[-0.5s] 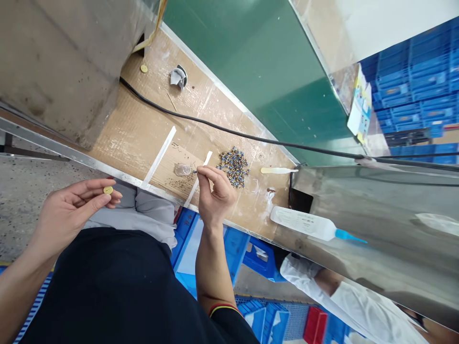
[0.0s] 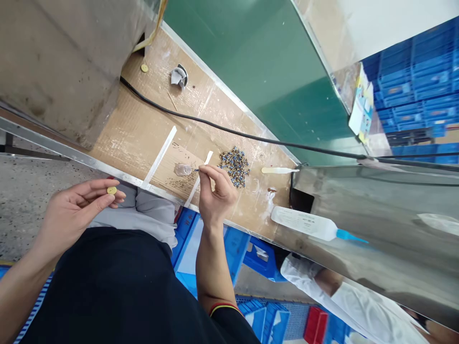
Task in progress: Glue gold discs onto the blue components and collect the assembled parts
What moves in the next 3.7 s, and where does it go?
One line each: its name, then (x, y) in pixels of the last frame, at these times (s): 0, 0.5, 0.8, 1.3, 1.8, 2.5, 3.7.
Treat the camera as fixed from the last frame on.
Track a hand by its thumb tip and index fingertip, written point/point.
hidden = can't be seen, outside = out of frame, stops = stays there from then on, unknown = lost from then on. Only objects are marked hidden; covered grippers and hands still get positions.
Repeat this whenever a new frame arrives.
small gold disc: (112, 190) (155, 195) (161, 198) (161, 200) (166, 202) (172, 205) hidden
small blue component with metal tip: (196, 170) (186, 194) (169, 197) (167, 200) (165, 204) (175, 212) (225, 223)
left hand: (118, 192)/(117, 185) (159, 198)/(160, 187) (163, 200)/(168, 191) (163, 202)/(169, 193) (162, 204)/(173, 196) (167, 206)/(180, 198) (194, 212)/(183, 184)
right hand: (203, 170)/(197, 168) (194, 195)/(193, 193) (176, 201)/(173, 200) (173, 203)/(170, 200) (171, 207)/(168, 207) (180, 205)/(179, 203) (227, 223)/(222, 219)

